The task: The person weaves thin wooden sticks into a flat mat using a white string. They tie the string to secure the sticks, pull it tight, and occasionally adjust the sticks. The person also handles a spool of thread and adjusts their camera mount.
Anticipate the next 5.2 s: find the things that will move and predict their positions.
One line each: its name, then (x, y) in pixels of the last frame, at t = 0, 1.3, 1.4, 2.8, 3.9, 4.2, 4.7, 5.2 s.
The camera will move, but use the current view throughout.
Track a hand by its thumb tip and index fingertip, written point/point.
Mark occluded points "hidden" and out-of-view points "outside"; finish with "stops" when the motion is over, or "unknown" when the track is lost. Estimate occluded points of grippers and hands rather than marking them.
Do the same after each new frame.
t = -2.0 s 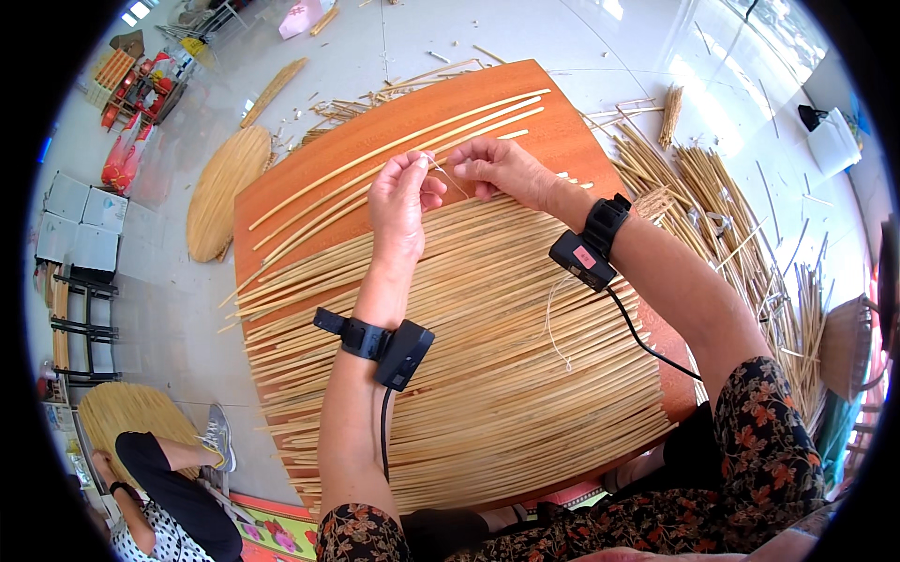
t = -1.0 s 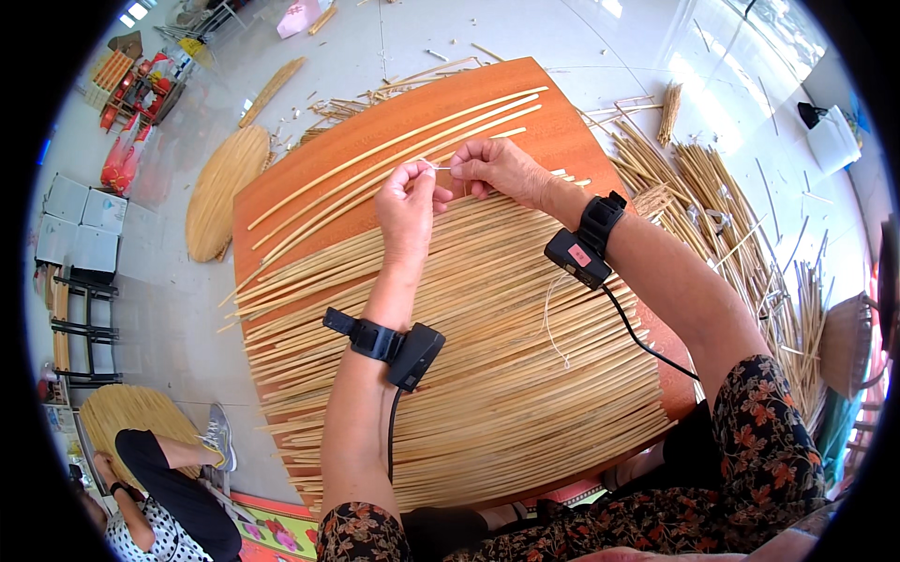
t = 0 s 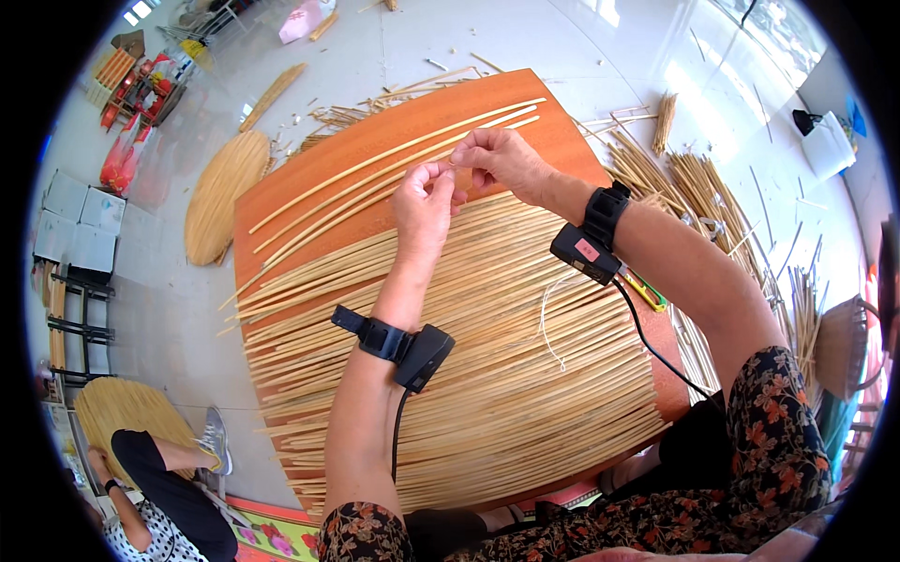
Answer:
long white string: (544, 299) (544, 299) (544, 299) (544, 299) (582, 260) (602, 193) (583, 189) (583, 189)
right hand: (453, 155)/(457, 161) (468, 153)/(468, 158) (461, 164)/(463, 169) (597, 253)/(598, 254) (565, 210)/(571, 216) (591, 95)/(593, 103) (593, 148)/(583, 126) (619, 271)/(613, 259)

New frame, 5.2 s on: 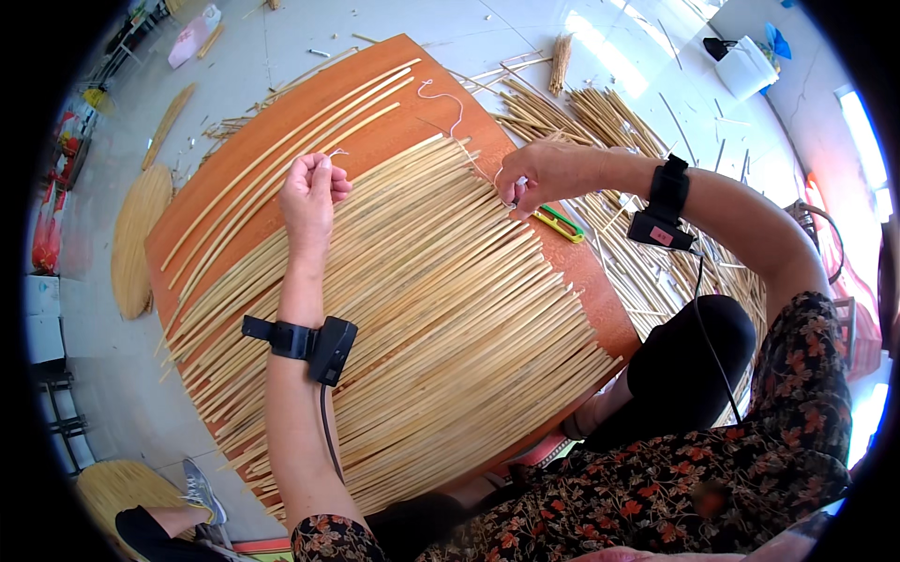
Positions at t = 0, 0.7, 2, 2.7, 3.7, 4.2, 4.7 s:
short off-white binding string: (336, 153) (336, 154) (334, 154) (338, 159) (341, 178) (332, 177) (341, 156)
long white string: (458, 140) (468, 149) (386, 125) stops
left hand: (325, 159)/(331, 161) (325, 159)/(333, 163) (325, 160)/(331, 163) (328, 152)/(326, 151) (325, 154)/(316, 158) (315, 151)/(298, 156) (317, 155)/(315, 152)
right hand: (524, 214)/(515, 203) (520, 154)/(524, 158) (433, 133)/(441, 128) (443, 125)/(448, 118) (367, 176)/(364, 179) (363, 161)/(367, 161) (340, 144)/(345, 151)

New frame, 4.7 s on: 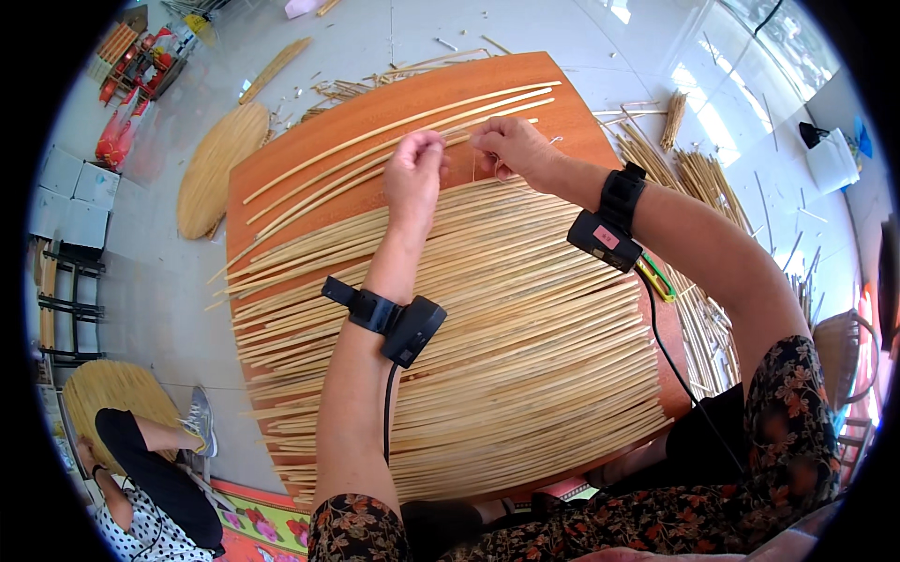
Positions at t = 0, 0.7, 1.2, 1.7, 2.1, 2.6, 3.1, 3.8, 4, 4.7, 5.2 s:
short off-white binding string: (468, 152) (468, 159) (468, 175) (467, 175) (466, 175) (468, 175) (468, 175) (467, 176) (468, 176) (480, 163) (483, 163)
left hand: (447, 143)/(443, 140) (467, 154)/(462, 160) (466, 151)/(460, 164) (466, 149)/(460, 164) (465, 149)/(460, 164) (466, 150)/(460, 163) (466, 151)/(460, 164) (468, 151)/(461, 165) (470, 151)/(462, 165) (463, 180)/(473, 158) (468, 178)/(472, 155)
right hand: (471, 141)/(473, 149) (502, 157)/(506, 156) (492, 180)/(491, 179) stops

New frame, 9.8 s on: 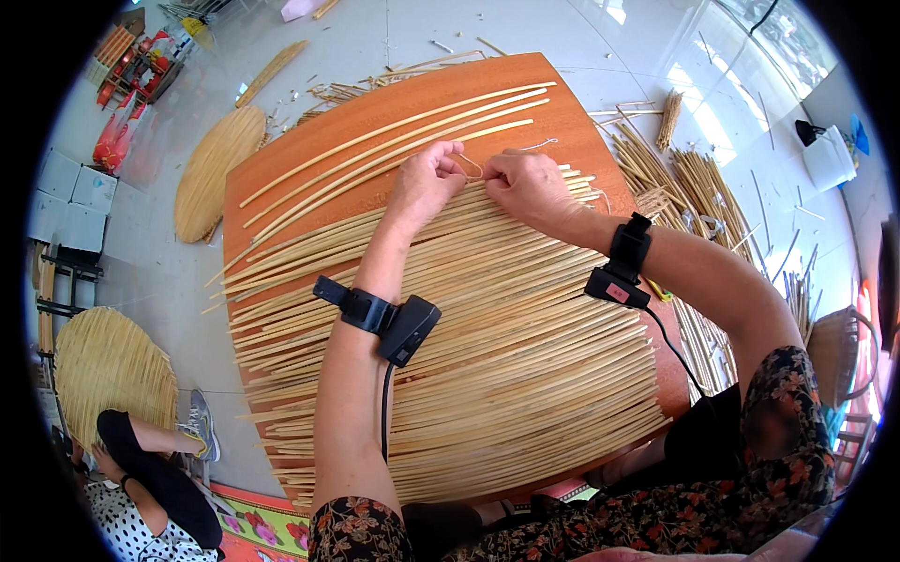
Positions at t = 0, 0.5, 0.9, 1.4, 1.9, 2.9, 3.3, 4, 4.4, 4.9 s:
left hand: (459, 179)/(461, 152) (462, 177)/(461, 152) (462, 177)/(461, 152) (465, 179)/(463, 154) (465, 179)/(458, 157) (473, 176)/(461, 155) (465, 174)/(461, 164) (479, 163)/(474, 155) (474, 168)/(471, 154) (464, 159)/(461, 149)
right hand: (495, 181)/(494, 183) (494, 179)/(495, 182) (492, 179)/(493, 181) (486, 173)/(488, 170) (491, 163)/(494, 162) (489, 151)/(492, 153) (491, 154)/(494, 153) (486, 158)/(490, 155) (485, 160)/(487, 150) (484, 152)/(485, 153)

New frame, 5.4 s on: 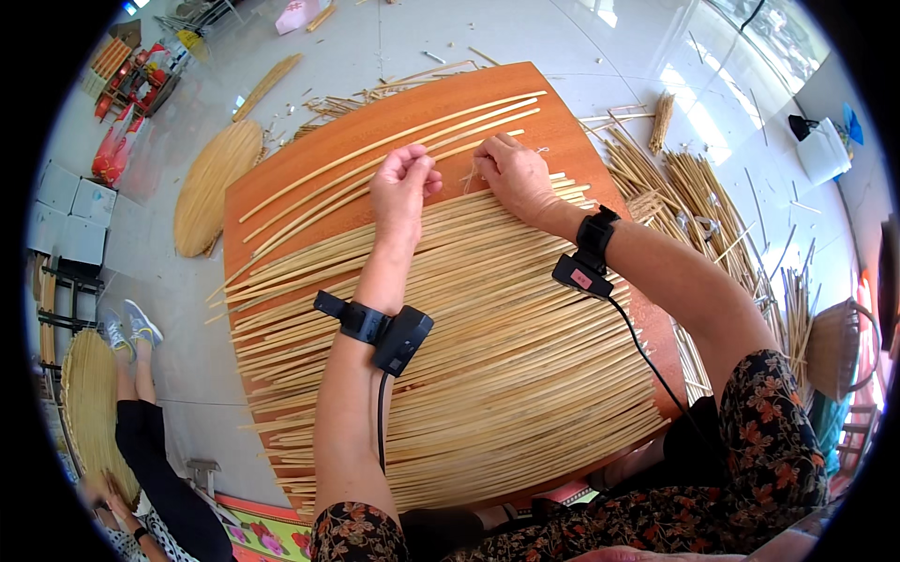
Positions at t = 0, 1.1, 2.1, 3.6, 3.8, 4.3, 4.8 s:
short off-white binding string: (467, 174) (462, 171) (460, 167) (442, 157) stops
left hand: (433, 159)/(431, 152) (429, 150)/(436, 156) (426, 150)/(434, 157) (421, 151)/(428, 156) (426, 151)/(430, 157) (447, 171)/(443, 160) (435, 155)/(442, 163)
right hand: (481, 159)/(482, 160) (467, 159)/(470, 161) stops

